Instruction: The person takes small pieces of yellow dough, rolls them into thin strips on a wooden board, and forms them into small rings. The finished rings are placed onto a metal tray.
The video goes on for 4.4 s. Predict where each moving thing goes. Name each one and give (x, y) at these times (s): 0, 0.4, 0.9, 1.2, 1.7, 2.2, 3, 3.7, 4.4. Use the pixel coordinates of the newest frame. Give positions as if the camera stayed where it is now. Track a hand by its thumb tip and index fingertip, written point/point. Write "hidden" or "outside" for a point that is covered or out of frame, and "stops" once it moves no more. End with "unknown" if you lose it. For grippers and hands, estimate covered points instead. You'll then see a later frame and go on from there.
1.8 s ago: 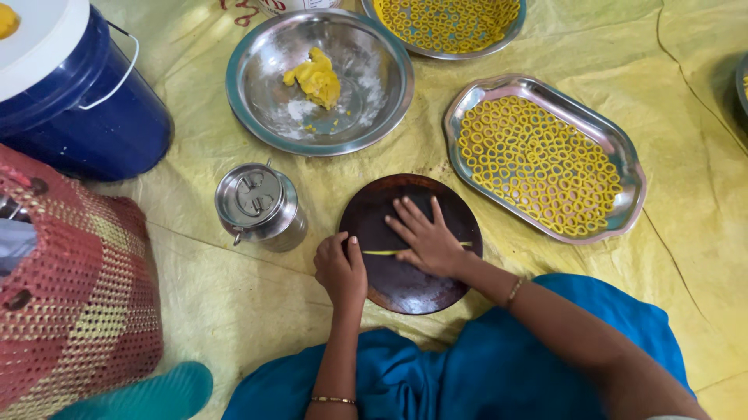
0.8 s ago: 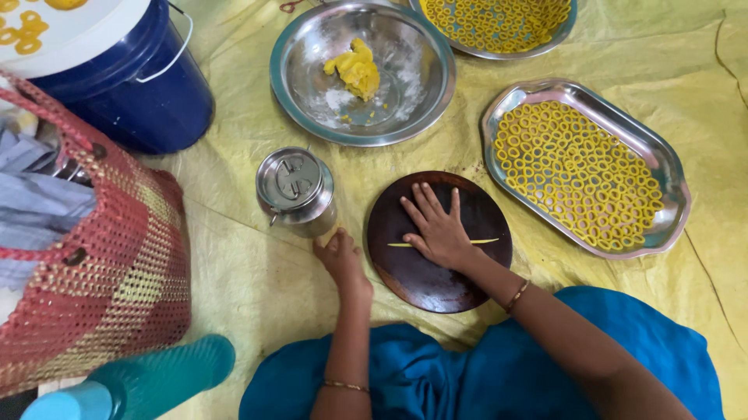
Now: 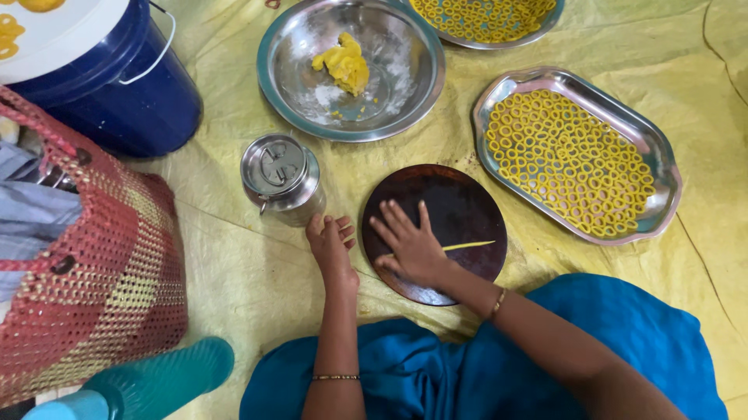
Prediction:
thin yellow dough strip: (442, 249) (437, 237) (427, 239) (433, 249) (441, 249) (440, 250) (440, 249) (433, 236) (432, 249)
left hand: (327, 219)/(320, 214) (332, 219)/(327, 213) (327, 218)/(326, 213) (328, 220)/(326, 214) (341, 225)/(333, 221) (343, 225)/(336, 218) (349, 224)/(343, 216) (351, 219)/(347, 212) (357, 219)/(356, 212)
right hand: (374, 262)/(372, 217) (366, 223)/(371, 183) (352, 252)/(350, 209) (418, 271)/(428, 223) (473, 262)/(495, 233) (475, 271)/(488, 238) (441, 234)/(440, 193) (443, 185)/(455, 151) (428, 230)/(435, 192)

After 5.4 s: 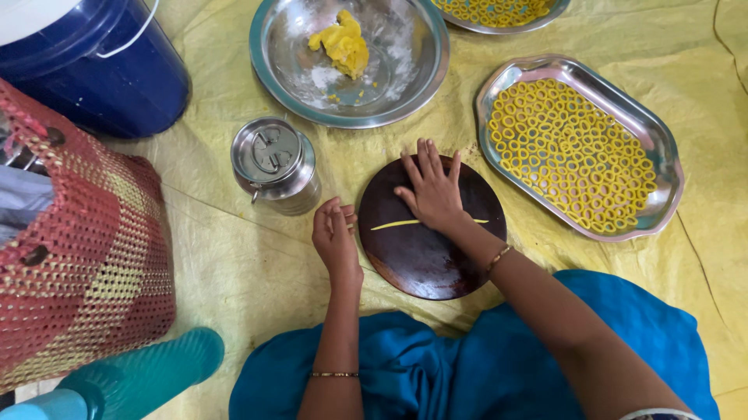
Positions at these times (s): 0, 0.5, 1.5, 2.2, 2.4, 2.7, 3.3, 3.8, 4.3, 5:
thin yellow dough strip: (428, 220) (430, 238) (431, 237) (442, 238) (443, 221) (448, 218) (452, 214) (449, 223) (448, 218) (458, 236)
left hand: (336, 208)/(340, 201) (337, 209)/(341, 202) (327, 209)/(329, 200) (484, 243)/(467, 196) (485, 211)/(466, 168) (489, 209)/(473, 166) (494, 199)/(477, 157) (525, 225)/(513, 182) (522, 197)/(511, 155) (512, 249)/(501, 201)
right hand: (394, 187)/(404, 148) (382, 239)/(384, 196) (361, 256)/(361, 209) (525, 193)/(552, 169) (537, 182)/(563, 160) (541, 179)/(565, 159) (544, 177)/(564, 160) (552, 174)/(571, 158) (559, 173)/(576, 159) (551, 175)/(566, 160)

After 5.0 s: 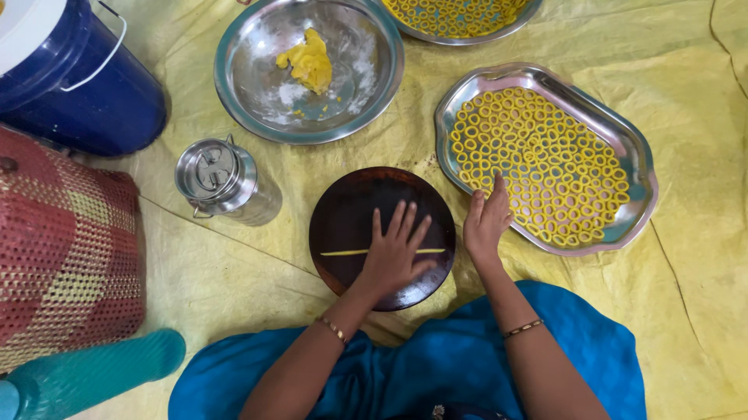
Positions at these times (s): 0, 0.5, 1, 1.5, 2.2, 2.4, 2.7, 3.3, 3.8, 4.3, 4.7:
thin yellow dough strip: (383, 251) (382, 245) (382, 240) (381, 265) (380, 250) (379, 264) (377, 250) (381, 256) (380, 269) (377, 289) (375, 296)
left hand: (436, 264)/(426, 217) (422, 240)/(410, 196) (412, 208)/(391, 168) (398, 279)/(392, 231) (383, 247)/(375, 202) (380, 278)/(382, 231) (391, 258)/(371, 209) (403, 293)/(376, 248) (400, 304)/(372, 263) (394, 322)/(368, 280) (378, 315)/(354, 280)
right hand: (478, 191)/(500, 175) (478, 191)/(500, 174) (476, 191)/(497, 175) (473, 193)/(495, 177) (468, 194)/(480, 179) (464, 195)/(476, 180) (464, 195)/(475, 181) (465, 200)/(480, 185) (459, 230)/(481, 210) (463, 281)/(479, 266) (442, 294)/(445, 278)

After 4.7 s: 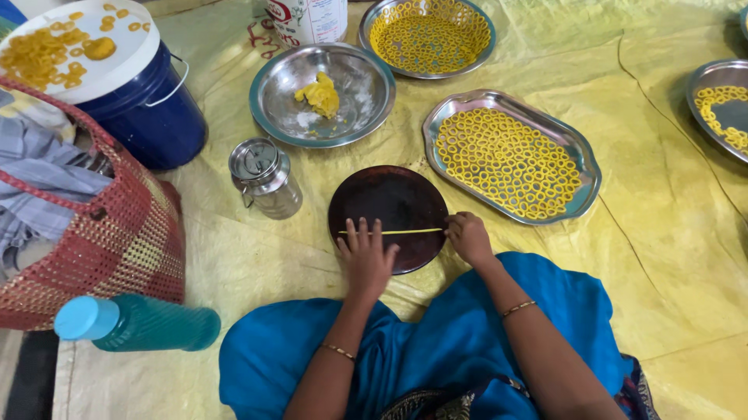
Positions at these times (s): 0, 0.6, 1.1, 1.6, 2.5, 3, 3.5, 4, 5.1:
thin yellow dough strip: (392, 232) (385, 223) (388, 217) (388, 212) (355, 215) (356, 215) (349, 212) (350, 214) (355, 213)
left hand: (395, 245)/(375, 220) (357, 211)/(355, 204) (367, 203)/(364, 195) (404, 204)/(406, 197) (398, 199)/(402, 201) (403, 201)/(405, 201) (399, 201)/(404, 205) (401, 205)/(402, 209) (403, 203)/(402, 199)
right hand: (442, 226)/(442, 214) (434, 225)/(427, 207) (433, 217)/(432, 212) (431, 205)/(427, 201) (415, 204)/(415, 193) (412, 202)/(416, 192) (410, 197)/(405, 185) (405, 204)/(402, 198) (411, 202)/(408, 191)

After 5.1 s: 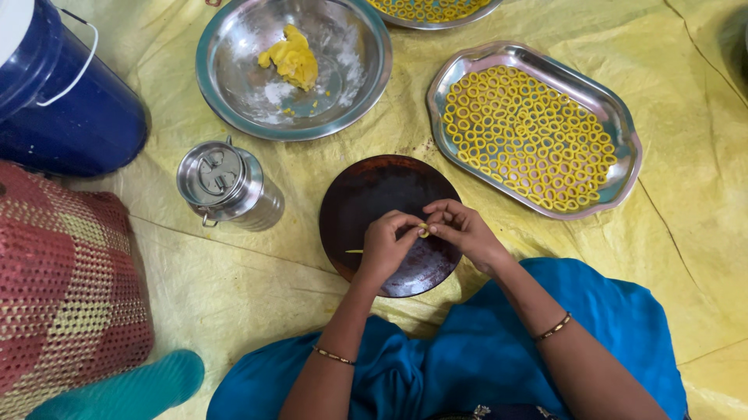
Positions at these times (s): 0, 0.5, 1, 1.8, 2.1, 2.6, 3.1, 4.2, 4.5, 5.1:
thin yellow dough strip: (359, 251) (357, 250) (397, 250) stops
small yellow dough ring: (423, 231) (425, 233) (420, 234) (391, 205) (392, 207) (393, 213) (413, 204) (474, 147) (464, 128) hidden
left hand: (421, 230)/(419, 224) (424, 233)/(426, 232) (419, 229)/(424, 235) (386, 209)/(394, 201) (380, 211)/(393, 203) (380, 208)/(391, 211) (387, 205)/(408, 204) (391, 207)/(393, 206) (378, 200)/(380, 197) (360, 199)/(363, 195)
right hand: (431, 228)/(426, 212) (432, 229)/(430, 211) (442, 219)/(444, 191) (436, 225)/(439, 196) (433, 223)/(435, 199) (434, 221)/(426, 209) (439, 214)/(439, 199) (472, 142)/(477, 141) (454, 124)/(460, 119) outside

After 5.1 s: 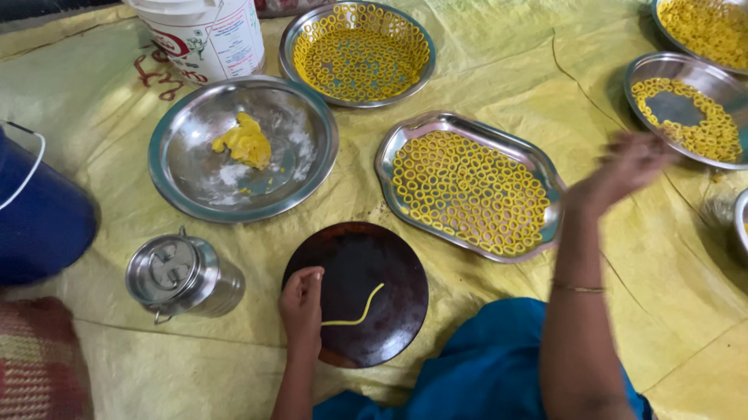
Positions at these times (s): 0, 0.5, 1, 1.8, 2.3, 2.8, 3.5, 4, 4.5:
thin yellow dough strip: (361, 318) (361, 318) (360, 318) (374, 281) (364, 274) (360, 285) (355, 302) (354, 316) (355, 311)
left hand: (317, 275)/(320, 270) (304, 310)/(305, 306) (330, 310)/(326, 306) (368, 297)/(364, 294) (356, 287)/(358, 284) (365, 291)/(366, 289) (351, 289)/(359, 290) (357, 293)/(360, 297) (353, 290)/(356, 291)
right hand: (643, 137)/(653, 134) (386, 282)/(380, 269) (383, 299)/(382, 294) (390, 271)/(386, 263) (375, 293)/(366, 276) (371, 283)/(369, 268) (373, 281)/(365, 269) (367, 300)/(358, 291) (362, 294)/(356, 287)

